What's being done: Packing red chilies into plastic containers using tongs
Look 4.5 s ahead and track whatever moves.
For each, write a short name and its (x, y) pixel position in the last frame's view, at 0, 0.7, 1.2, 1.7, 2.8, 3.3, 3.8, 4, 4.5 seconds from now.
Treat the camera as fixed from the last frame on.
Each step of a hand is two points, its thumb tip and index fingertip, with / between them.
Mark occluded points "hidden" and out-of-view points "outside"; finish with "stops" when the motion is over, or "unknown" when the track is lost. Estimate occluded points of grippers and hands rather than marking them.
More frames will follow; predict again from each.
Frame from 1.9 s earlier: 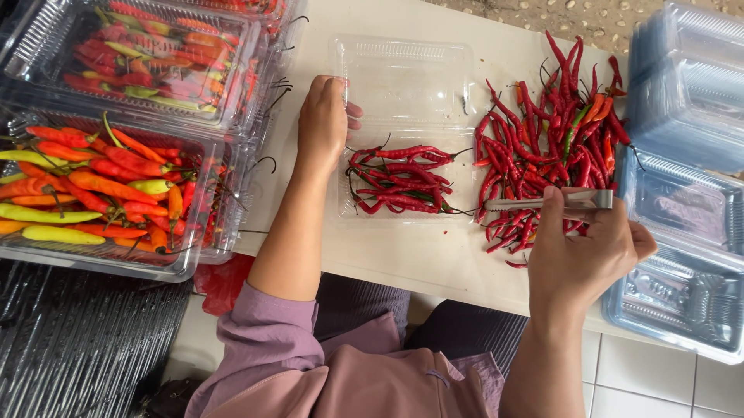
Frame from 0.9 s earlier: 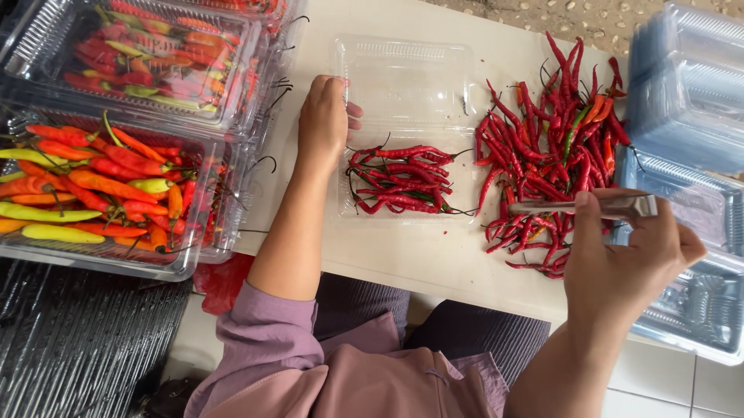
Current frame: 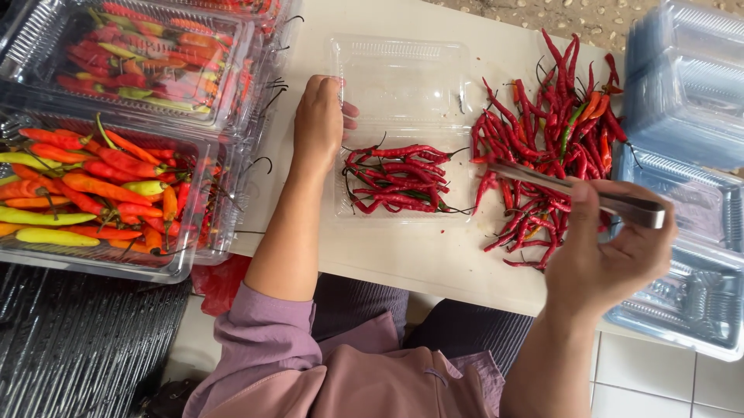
metal tongs: (575, 190) (566, 200) (546, 199) (548, 190) (575, 189) (564, 187) (617, 187) (529, 185) (580, 175)
right hand: (584, 180)/(611, 187) (567, 191)/(584, 194) (546, 186)/(558, 193) (553, 189)/(577, 188) (559, 182)/(575, 184) (556, 178)/(569, 184) (635, 182)/(659, 195) (532, 185)/(557, 187) (581, 166)/(594, 172)

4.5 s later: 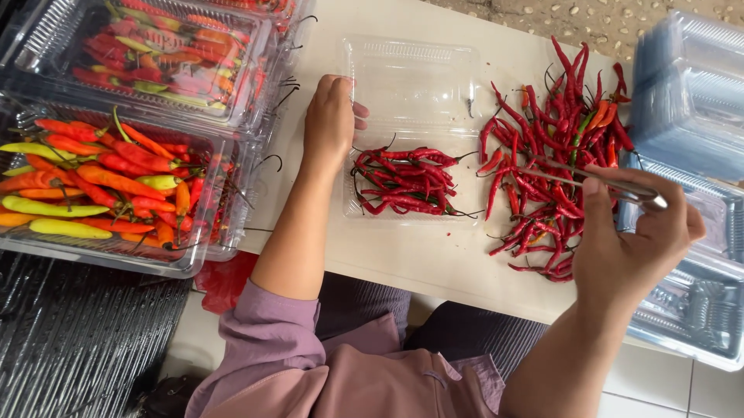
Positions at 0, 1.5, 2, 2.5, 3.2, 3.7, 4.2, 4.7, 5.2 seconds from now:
metal tongs: (593, 182) (610, 187) (596, 199) (612, 193) (650, 216) (633, 224) (654, 231) (611, 209) (485, 208)
red chili with long stem: hidden hidden hidden (507, 166) (387, 195) stops
right hand: (593, 174)/(607, 180) (612, 176)/(629, 185) (592, 190)/(603, 196) (631, 188)/(656, 198) (658, 201)/(686, 215) (619, 217)/(635, 220) (644, 222)/(659, 228) (620, 202)/(642, 204) (486, 202)/(496, 194)

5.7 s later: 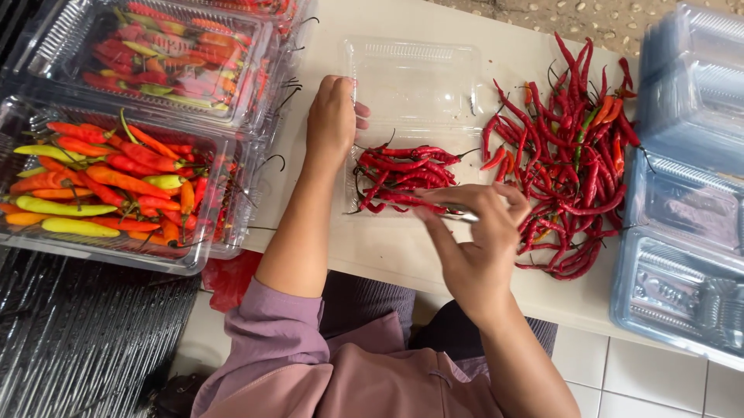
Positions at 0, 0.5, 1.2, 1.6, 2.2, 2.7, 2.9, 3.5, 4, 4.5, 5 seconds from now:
metal tongs: (432, 204) (647, 216) (651, 225) (625, 191) (499, 176) (540, 174) (517, 176) (471, 165) (542, 176) (663, 210) (674, 212)
long curved red chili: hidden hidden hidden (512, 188) (416, 184) (421, 192) stops
right hand: (415, 209)/(432, 198) (658, 206)/(681, 217) (649, 214)/(668, 222) (639, 182)/(662, 188) (502, 166)/(518, 164) (539, 170)/(553, 167) (510, 178)/(521, 176) (468, 167)/(474, 159) (542, 169)/(560, 167) (672, 200)/(683, 209) (678, 205)/(689, 211)

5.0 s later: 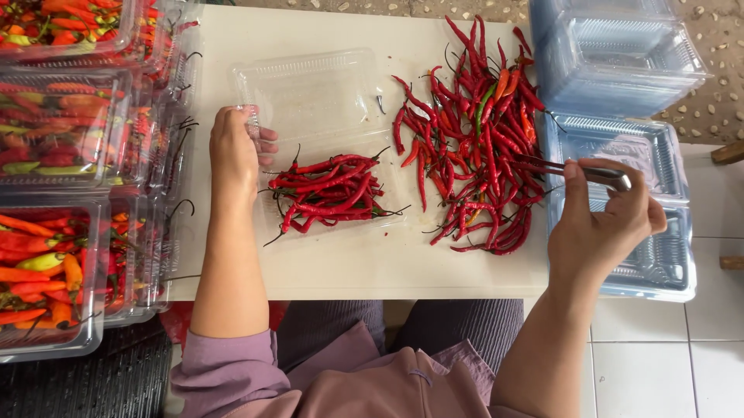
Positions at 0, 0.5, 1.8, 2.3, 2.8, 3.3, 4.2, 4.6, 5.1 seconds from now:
metal tongs: (572, 171) (610, 169) (549, 173) (358, 176) (421, 164) (462, 160) (462, 103) (487, 125) (359, 178)
long red chili: hidden hidden (463, 162) (328, 198) (327, 191) stops
thin red chili: hidden hidden hidden hidden hidden hidden hidden (397, 96) (284, 169)
left hand: (241, 116)/(257, 112) (239, 117)/(255, 113) (239, 114)/(255, 118) (230, 118)/(254, 115) (232, 118)/(256, 117) (233, 118)/(256, 114) (232, 119)/(255, 117) (226, 118)/(251, 118) (222, 107)/(254, 114)
right hand: (574, 163)/(584, 167) (633, 164)/(643, 171) (558, 160)/(578, 164) (359, 176)/(365, 166) (421, 160)/(440, 152) (461, 156)/(471, 158) (467, 92)/(477, 93) (496, 117)/(516, 126) (357, 183)/(364, 183)

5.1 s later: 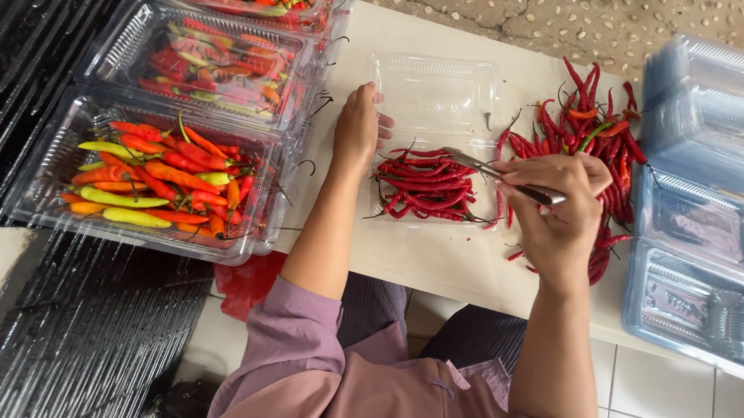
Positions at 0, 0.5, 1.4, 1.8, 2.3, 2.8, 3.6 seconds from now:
metal tongs: (503, 176) (556, 184) (567, 216) (563, 209) (482, 250) (582, 236) (517, 227)
small red chili: hidden hidden (514, 213) (497, 187) (445, 226) hidden hidden
left hand: (368, 88)/(384, 102) (369, 89)/(384, 101) (370, 90)/(385, 101) (368, 88)/(382, 100) (369, 87)/(384, 101) (366, 88)/(380, 102) (354, 137)/(355, 127)
right hand: (496, 181)/(511, 181) (527, 172)/(548, 171) (567, 207)/(579, 216) (560, 205)/(585, 219) (480, 256)/(480, 263) (565, 228)/(593, 237) (526, 237)/(511, 221)

